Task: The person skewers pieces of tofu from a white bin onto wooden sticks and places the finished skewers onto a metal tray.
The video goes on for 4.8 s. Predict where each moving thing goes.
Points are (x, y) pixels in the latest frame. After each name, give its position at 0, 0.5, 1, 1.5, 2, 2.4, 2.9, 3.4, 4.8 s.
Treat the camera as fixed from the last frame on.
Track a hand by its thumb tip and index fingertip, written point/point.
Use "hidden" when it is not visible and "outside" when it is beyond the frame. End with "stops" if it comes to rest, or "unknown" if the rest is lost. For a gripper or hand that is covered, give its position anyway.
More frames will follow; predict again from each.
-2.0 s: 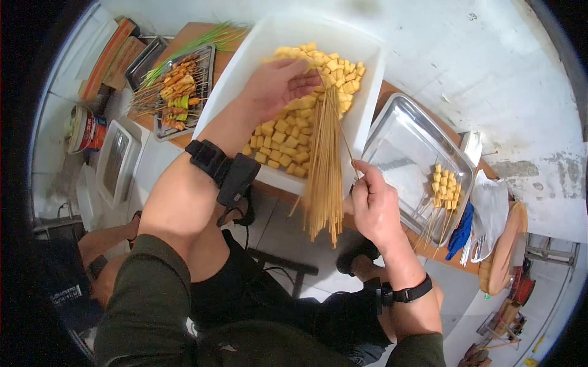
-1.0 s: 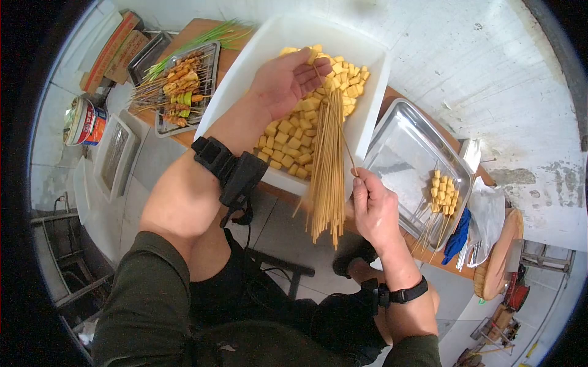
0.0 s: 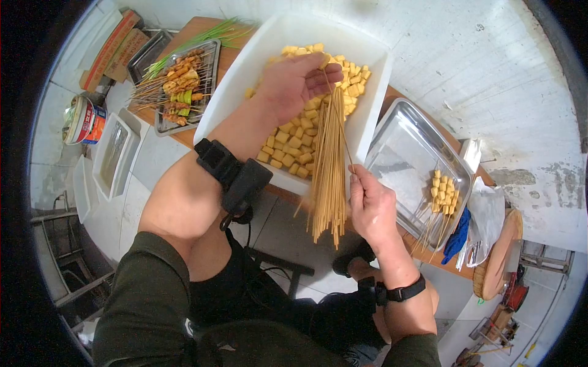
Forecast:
wooden skewer: (340, 119) (350, 117) (358, 117) (363, 119) (354, 121) (340, 124) (338, 125) (338, 125) (360, 113)
yellow tofu cube: (324, 61) (345, 97) (353, 102) (357, 102) (347, 102) (333, 108) (330, 108) (331, 108) (357, 103)
yellow tofu cube: hidden hidden hidden hidden (316, 79) (309, 61) (308, 59) (311, 59) (353, 85)
left hand: (316, 54)/(328, 60) (347, 94)/(343, 108) (306, 129)/(306, 125) (298, 122)/(299, 123) (317, 75)/(318, 83) (304, 55)/(312, 60) (302, 53)/(313, 58) (305, 53)/(316, 58) (328, 94)/(327, 102)
right hand: (355, 183)/(355, 168) (363, 169)/(363, 159) (372, 176)/(371, 164) (375, 177)/(376, 167) (369, 178)/(369, 168) (360, 184)/(360, 174) (359, 184)/(359, 173) (358, 183)/(358, 172) (369, 166)/(367, 157)

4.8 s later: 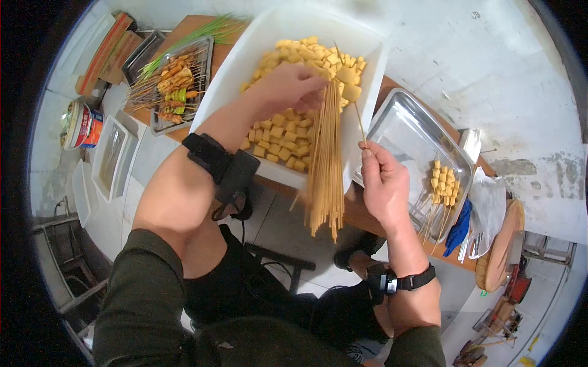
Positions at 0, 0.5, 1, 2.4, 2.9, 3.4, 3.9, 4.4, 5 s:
wooden skewer: (355, 103) (360, 112) (357, 112) (335, 120) (335, 120) (334, 117) (341, 109) (340, 110) (354, 123)
yellow tofu cube: (352, 93) (356, 102) (354, 104) (332, 115) (333, 116) (331, 110) (337, 99) (337, 103) (353, 116)
yellow tofu cube: (346, 75) (350, 85) (348, 87) (324, 98) (325, 99) (324, 95) (330, 80) (332, 85) (350, 99)
yellow tofu cube: hidden hidden hidden (301, 51) (307, 55) (308, 50) (325, 62) (328, 66) (345, 79)
left hand: (322, 85)/(321, 94) (286, 135)/(287, 127) (280, 137)/(279, 132) (294, 46)/(306, 51) (303, 50)/(313, 56) (302, 43)/(315, 50) (321, 55)/(335, 68) (329, 60)/(340, 77) (355, 95)/(354, 91)
right hand: (366, 156)/(363, 148) (372, 162)/(370, 156) (371, 164)/(369, 156) (358, 176)/(356, 165) (356, 176)/(355, 166) (356, 173)/(354, 162) (356, 160)/(351, 152) (352, 160)/(342, 158) (364, 170)/(353, 168)

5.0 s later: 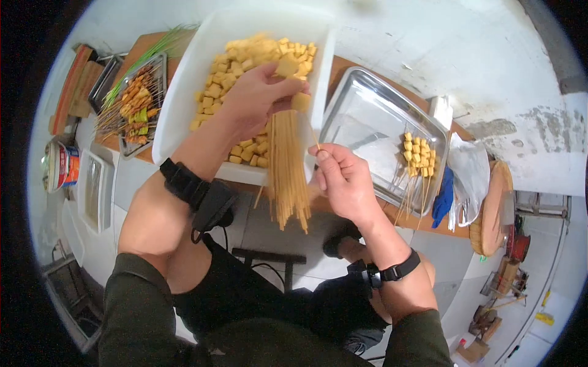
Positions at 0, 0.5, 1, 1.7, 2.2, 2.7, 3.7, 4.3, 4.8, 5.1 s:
wooden skewer: (303, 109) (363, 119) (429, 172) hidden hidden hidden hidden hidden hidden hidden
wooden skewer: hidden hidden hidden hidden hidden (300, 164) (317, 129) (301, 111) (275, 99) (275, 98)
yellow tofu cube: (300, 102) (361, 113) (429, 169) hidden hidden hidden hidden hidden hidden hidden
yellow tofu cube: (294, 85) (355, 97) (426, 159) hidden hidden hidden hidden hidden hidden hidden
yellow tofu cube: (287, 67) (348, 80) (424, 150) hidden hidden hidden hidden hidden hidden hidden
yellow tofu cube: hidden hidden hidden hidden hidden hidden hidden (256, 58) (237, 47) (235, 45)
left hand: (299, 80)/(299, 77) (305, 77)/(304, 74) (213, 106)/(207, 101) (221, 120)/(216, 107) (216, 120)/(215, 109) (214, 119)/(214, 117) (245, 116)/(241, 102) (252, 56)/(259, 60) (230, 42)/(244, 42) (227, 40)/(241, 42)
right hand: (321, 154)/(311, 155) (377, 167)/(371, 163) (425, 184)/(427, 183) (332, 154)/(340, 150) (299, 160)/(311, 158) (308, 165)/(319, 162) (320, 152)/(319, 153) (321, 154)/(316, 141) (311, 154)/(305, 145) (308, 151)/(305, 145)

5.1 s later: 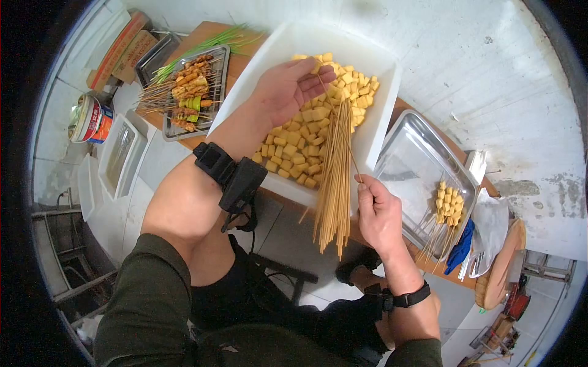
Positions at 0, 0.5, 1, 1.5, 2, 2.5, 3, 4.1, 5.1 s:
wooden skewer: (343, 128) (343, 129) (343, 129) (352, 135) (352, 132) (366, 127) (375, 132) (344, 132) (341, 130)
yellow tofu cube: (315, 66) (317, 66) (320, 67) (344, 86) (348, 102) (360, 101) (367, 107) (335, 112) (332, 113)
left hand: (309, 59)/(321, 64) (313, 58)/(325, 64) (315, 60)/(327, 65) (338, 79)/(343, 79) (347, 96)/(352, 105) (308, 99)/(303, 100) (308, 120)/(305, 111) (311, 73)/(315, 80) (309, 62)/(319, 70)
right hand: (363, 187)/(360, 179) (363, 192)/(361, 179) (363, 190)/(361, 177) (364, 184)/(362, 171) (360, 182)/(358, 174) (376, 182)/(373, 173) (384, 190)/(382, 181) (366, 190)/(362, 182) (365, 191)/(361, 180)

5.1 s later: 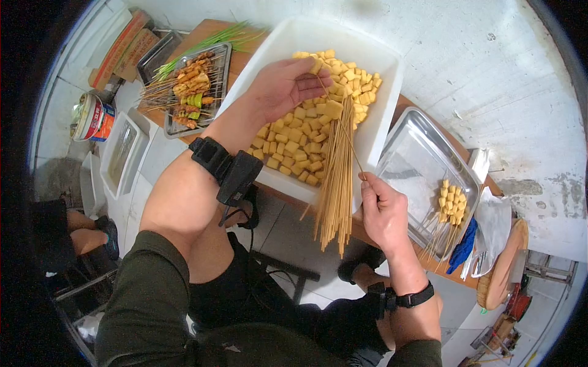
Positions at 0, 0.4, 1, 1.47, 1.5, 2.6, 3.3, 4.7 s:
wooden skewer: (343, 127) (342, 127) (345, 125) (345, 120) (345, 120) (367, 121) (374, 129) (348, 133)
yellow tofu cube: (334, 109) (333, 108) (336, 104) (337, 98) (337, 98) (364, 115) (370, 120) (346, 131)
yellow tofu cube: (315, 66) (317, 66) (329, 73) (334, 76) (334, 76) (360, 97) (366, 102) (339, 112)
left hand: (310, 58)/(321, 66) (313, 60)/(324, 66) (327, 66)/(337, 76) (333, 68)/(342, 79) (332, 67)/(342, 79) (304, 113)/(298, 110) (301, 130)/(296, 124) (311, 57)/(323, 65)
right hand: (367, 188)/(363, 177) (366, 188)/(362, 177) (364, 185)/(360, 176) (362, 183)/(359, 172) (362, 182)/(359, 171) (378, 173)/(374, 166) (386, 181)/(383, 173) (370, 188)/(366, 178)

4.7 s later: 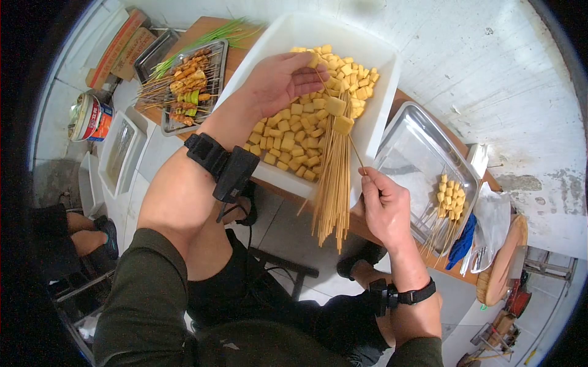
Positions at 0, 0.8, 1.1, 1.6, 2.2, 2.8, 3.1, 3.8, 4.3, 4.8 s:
wooden skewer: (345, 128) (347, 122) (348, 121) (349, 119) (347, 120) (468, 198) (458, 216) hidden hidden hidden
wooden skewer: hidden hidden hidden hidden hidden hidden hidden hidden (353, 159) (371, 161)
yellow tofu cube: (343, 125) (344, 118) (346, 117) (347, 115) (347, 120) (469, 191) (460, 210) hidden hidden hidden
yellow tofu cube: (335, 106) (339, 98) (340, 97) (341, 95) (343, 101) (469, 181) (461, 202) hidden hidden hidden
yellow tofu cube: (312, 60) (335, 79) (337, 80) (337, 79) (339, 83) (470, 172) (462, 194) hidden hidden hidden
yellow tofu cube: hidden hidden hidden hidden hidden hidden hidden hidden (311, 92) (322, 79)
left hand: (307, 51)/(319, 60) (332, 72)/(341, 82) (337, 75)/(341, 84) (337, 75)/(341, 85) (341, 80)/(344, 90) (306, 125)/(317, 106) (312, 122)/(319, 114) (306, 112)/(300, 104) (312, 97)/(307, 104) (322, 74)/(326, 81)
right hand: (367, 182)/(364, 172) (364, 177)/(361, 167) (364, 177)/(359, 165) (364, 173)/(358, 166) (360, 172)/(354, 167) (463, 218)/(463, 216) (453, 227)/(456, 230) (339, 172)/(357, 179) (358, 168)/(362, 174) (374, 182)/(374, 182)

